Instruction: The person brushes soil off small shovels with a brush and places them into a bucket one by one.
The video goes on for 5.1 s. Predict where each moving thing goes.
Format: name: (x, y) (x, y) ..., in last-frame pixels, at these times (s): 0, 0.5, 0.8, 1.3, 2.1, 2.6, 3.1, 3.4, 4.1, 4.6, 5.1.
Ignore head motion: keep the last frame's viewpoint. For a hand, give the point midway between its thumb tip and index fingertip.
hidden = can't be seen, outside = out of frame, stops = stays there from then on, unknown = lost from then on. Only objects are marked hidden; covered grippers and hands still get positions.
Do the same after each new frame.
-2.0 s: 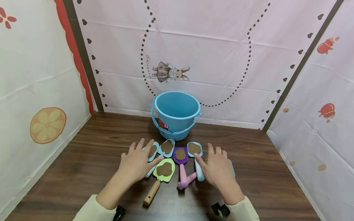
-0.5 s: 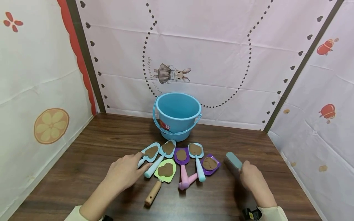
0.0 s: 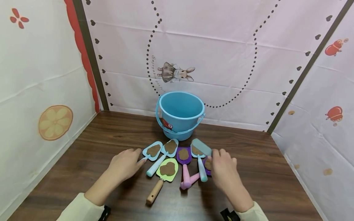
grey-blue cleaning brush: (204, 149) (194, 153) (192, 152) (184, 146) (174, 148) (180, 146) (176, 149) (176, 150) (172, 152) (183, 144) (180, 147)
light blue pointed shovel: (148, 156) (147, 155) (144, 149) (159, 145) (165, 138) (166, 146) (165, 142) (165, 144) (164, 142) (168, 148) (166, 148)
brown clay soil patch: (154, 150) (153, 153) (152, 144) (165, 144) (177, 138) (179, 138) (176, 140) (176, 142) (173, 142) (174, 139) (174, 137)
left hand: (137, 157) (132, 159) (132, 153) (146, 148) (152, 146) (154, 147) (154, 151) (155, 153) stops
right hand: (204, 156) (195, 160) (192, 158) (183, 151) (175, 153) (181, 150) (178, 153) (178, 155) (175, 157) (183, 150) (181, 155)

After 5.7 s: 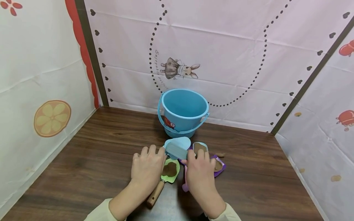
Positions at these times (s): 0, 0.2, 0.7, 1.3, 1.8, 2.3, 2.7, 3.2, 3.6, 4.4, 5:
grey-blue cleaning brush: (179, 152) (186, 147) (179, 152) (199, 141) (189, 145) (173, 162) (174, 160) (183, 152) (183, 152) (193, 146) (186, 150)
light blue pointed shovel: (170, 142) (171, 150) (173, 142) (173, 153) (168, 150) (168, 149) (172, 150) (169, 158) stops
left hand: (156, 155) (158, 155) (158, 156) (158, 157) (158, 157) (159, 158) (161, 163) stops
right hand: (183, 158) (187, 154) (184, 158) (198, 149) (189, 153) (175, 166) (176, 164) (184, 158) (184, 157) (191, 153) (187, 156)

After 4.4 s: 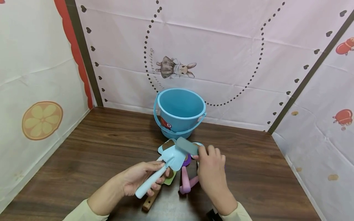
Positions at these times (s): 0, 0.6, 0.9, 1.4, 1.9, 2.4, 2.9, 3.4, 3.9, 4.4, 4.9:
grey-blue cleaning brush: (190, 147) (183, 151) (189, 147) (190, 146) (200, 141) stops
light blue pointed shovel: (169, 162) (168, 161) (169, 161) (172, 159) (172, 158) (170, 156) (170, 117) (174, 107) hidden hidden hidden
left hand: (160, 168) (160, 167) (161, 164) (164, 162) (163, 161) (162, 158) (157, 125) (160, 108) (165, 107) (165, 109) (170, 109)
right hand: (188, 155) (184, 158) (187, 156) (189, 153) (198, 149) stops

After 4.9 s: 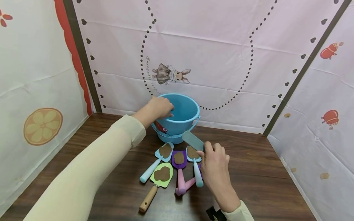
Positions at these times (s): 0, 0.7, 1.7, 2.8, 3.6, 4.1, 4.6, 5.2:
grey-blue cleaning brush: (195, 142) (194, 144) (195, 143) (194, 144) (189, 146) (174, 159) (172, 157) (173, 155)
light blue toy shovel: (160, 158) (160, 158) (160, 157) (157, 155) (164, 149) (166, 147) (155, 155) (158, 142)
brown clay soil patch: (165, 150) (165, 150) (165, 150) (165, 151) (172, 147) (179, 149) (174, 148) (176, 145)
left hand: (166, 113) (161, 137) (150, 154) (145, 160) (147, 149) (151, 157) (147, 158) (150, 154)
right hand: (193, 150) (192, 151) (193, 150) (192, 151) (188, 155) (176, 164) stops

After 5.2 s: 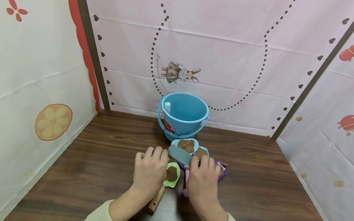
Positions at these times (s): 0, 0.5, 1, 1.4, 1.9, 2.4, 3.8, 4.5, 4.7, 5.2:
grey-blue cleaning brush: (182, 156) (193, 148) (185, 153) (186, 153) (194, 147) (185, 154) (185, 153) (189, 151) (203, 144) (208, 142)
light blue toy shovel: (174, 144) (178, 153) (171, 150) (171, 151) (175, 150) (172, 154) (173, 155) (176, 155) stops
brown clay soil patch: (186, 145) (186, 151) (186, 143) (186, 142) (181, 142) (189, 145) (113, 179) stops
right hand: (185, 162) (194, 154) (188, 159) (187, 159) (195, 154) (186, 161) (187, 160) (189, 159) (201, 152) (206, 151)

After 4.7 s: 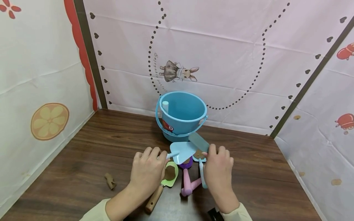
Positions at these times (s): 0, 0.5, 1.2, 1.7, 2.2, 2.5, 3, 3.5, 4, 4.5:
grey-blue cleaning brush: (201, 144) (206, 141) (203, 141) (196, 144) (181, 153) (202, 141) (184, 151) (181, 154) (200, 141) (195, 144)
left hand: (160, 157) (159, 156) (164, 159) (167, 158) (169, 160) stops
right hand: (199, 152) (204, 150) (202, 150) (194, 154) (182, 161) (198, 151) (185, 159) (184, 160) (195, 152) (193, 153)

